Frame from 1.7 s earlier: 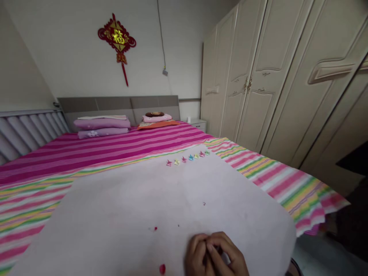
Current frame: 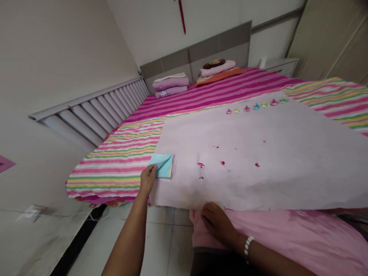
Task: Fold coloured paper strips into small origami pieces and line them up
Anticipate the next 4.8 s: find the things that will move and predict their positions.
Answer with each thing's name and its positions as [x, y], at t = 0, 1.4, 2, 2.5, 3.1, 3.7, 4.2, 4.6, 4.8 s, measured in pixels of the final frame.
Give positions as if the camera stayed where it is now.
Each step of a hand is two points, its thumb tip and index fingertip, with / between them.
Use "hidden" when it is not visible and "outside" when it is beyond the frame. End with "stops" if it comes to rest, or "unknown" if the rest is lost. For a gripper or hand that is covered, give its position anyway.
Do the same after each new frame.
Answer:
light blue paper sheet: [162, 164] [244, 176] [251, 188] [247, 177] [240, 186] [233, 179] [233, 179] [231, 176] [232, 175]
left hand: [157, 166]/[158, 166] [225, 169]/[223, 161] [227, 183]/[229, 177] [223, 179]/[225, 183] [229, 175]/[233, 173] [231, 179]/[230, 173] [235, 185]/[234, 177] [233, 184]/[236, 180] [230, 181]/[234, 179]
right hand: [204, 216]/[203, 222] [254, 178]/[248, 171] [272, 182]/[261, 167] [265, 187]/[265, 181] [258, 183]/[257, 179] [260, 196]/[253, 178] [250, 200]/[242, 196] [246, 193]/[245, 194] [250, 189]/[250, 195]

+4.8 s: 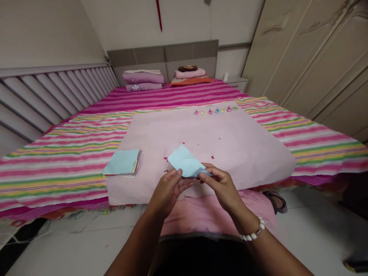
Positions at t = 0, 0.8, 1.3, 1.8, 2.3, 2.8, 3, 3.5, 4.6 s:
light blue paper sheet: [186, 163] [187, 165] [186, 165] [180, 163] [196, 172] [198, 176] [199, 176] [201, 183] [198, 182]
left hand: [185, 169]/[190, 168] [190, 172]/[188, 169] [190, 173]/[188, 168] [184, 171]/[178, 164] [189, 177]/[186, 168] [191, 178]/[190, 169] [191, 177]/[191, 175] [194, 178]/[192, 181] [193, 177]/[192, 180]
right hand: [199, 174]/[200, 179] [198, 172]/[200, 178] [194, 175]/[199, 162] [200, 174]/[198, 165] [196, 171]/[194, 168] [200, 169]/[200, 170] [200, 172]/[202, 170] [197, 172]/[200, 172] [193, 180]/[200, 182]

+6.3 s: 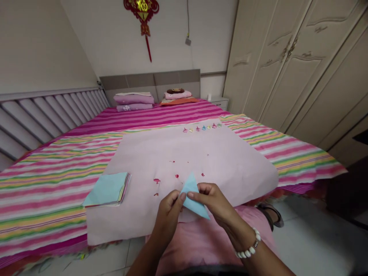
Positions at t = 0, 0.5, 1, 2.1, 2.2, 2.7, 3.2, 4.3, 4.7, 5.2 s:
light blue paper sheet: [193, 196] [184, 211] [189, 197] [190, 202] [190, 199] [188, 208] [189, 208] [188, 207] [194, 204] [193, 198]
left hand: [185, 193]/[182, 209] [183, 189]/[182, 198] [184, 200]/[188, 195] [185, 199]/[188, 196] [184, 195]/[188, 194] [183, 205]/[184, 188] [185, 205]/[188, 195] [183, 195]/[183, 197] [187, 203]/[186, 206] [192, 208]/[187, 214]
right hand: [188, 194]/[193, 198] [179, 208]/[195, 211] [186, 195]/[196, 204] [188, 200]/[186, 200] [188, 198]/[185, 199] [192, 197]/[186, 197] [196, 200]/[190, 196] [189, 201]/[194, 204] [189, 196]/[193, 195] [191, 191]/[194, 195]

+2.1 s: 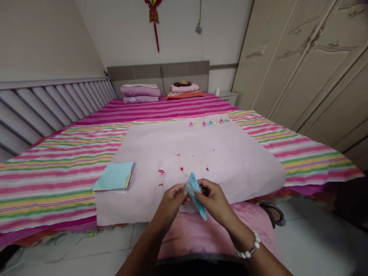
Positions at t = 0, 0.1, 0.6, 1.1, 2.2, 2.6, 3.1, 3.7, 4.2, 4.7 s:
light blue paper sheet: [194, 193] [194, 191] [192, 199] [193, 199] [192, 198] [199, 195] [198, 189] [190, 184] stops
left hand: [190, 190]/[193, 188] [189, 186]/[192, 186] [187, 196]/[188, 180] [189, 196]/[193, 186] [188, 186]/[188, 188] [192, 194]/[190, 197] [197, 199]/[191, 204] [189, 187]/[191, 188] [188, 193]/[182, 177] [186, 191]/[182, 181]
right hand: [193, 191]/[190, 191] [193, 189]/[190, 190] [196, 189]/[190, 189] [201, 192]/[195, 188] [194, 192]/[198, 196] [195, 188]/[198, 186] [197, 183]/[199, 187] [192, 191]/[193, 191] [191, 194]/[193, 196] [190, 195]/[194, 197]

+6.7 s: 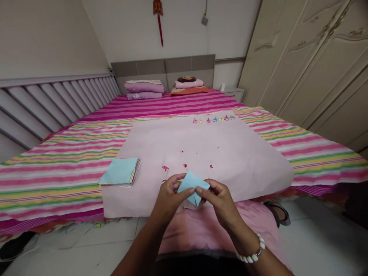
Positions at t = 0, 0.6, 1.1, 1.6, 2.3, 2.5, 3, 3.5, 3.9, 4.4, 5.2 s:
light blue paper sheet: [193, 186] [198, 183] [196, 184] [197, 186] [197, 193] [198, 190] [198, 196] [196, 193] [196, 186] [198, 186] [199, 191]
left hand: [194, 188]/[189, 175] [188, 181]/[180, 176] [196, 191]/[194, 180] [196, 188]/[195, 187] [195, 190]/[195, 191] [194, 190]/[191, 188] [197, 192]/[196, 191] [192, 181]/[195, 185] [198, 189]/[192, 199] [191, 186]/[190, 195] [194, 188]/[193, 197]
right hand: [197, 188]/[200, 194] [202, 182]/[206, 188] [199, 187]/[202, 192] [198, 187]/[200, 190] [199, 188]/[201, 191] [202, 187]/[204, 189] [198, 190]/[200, 195] [198, 189]/[203, 195] [199, 185]/[202, 192] [204, 178]/[201, 191] [202, 182]/[196, 186]

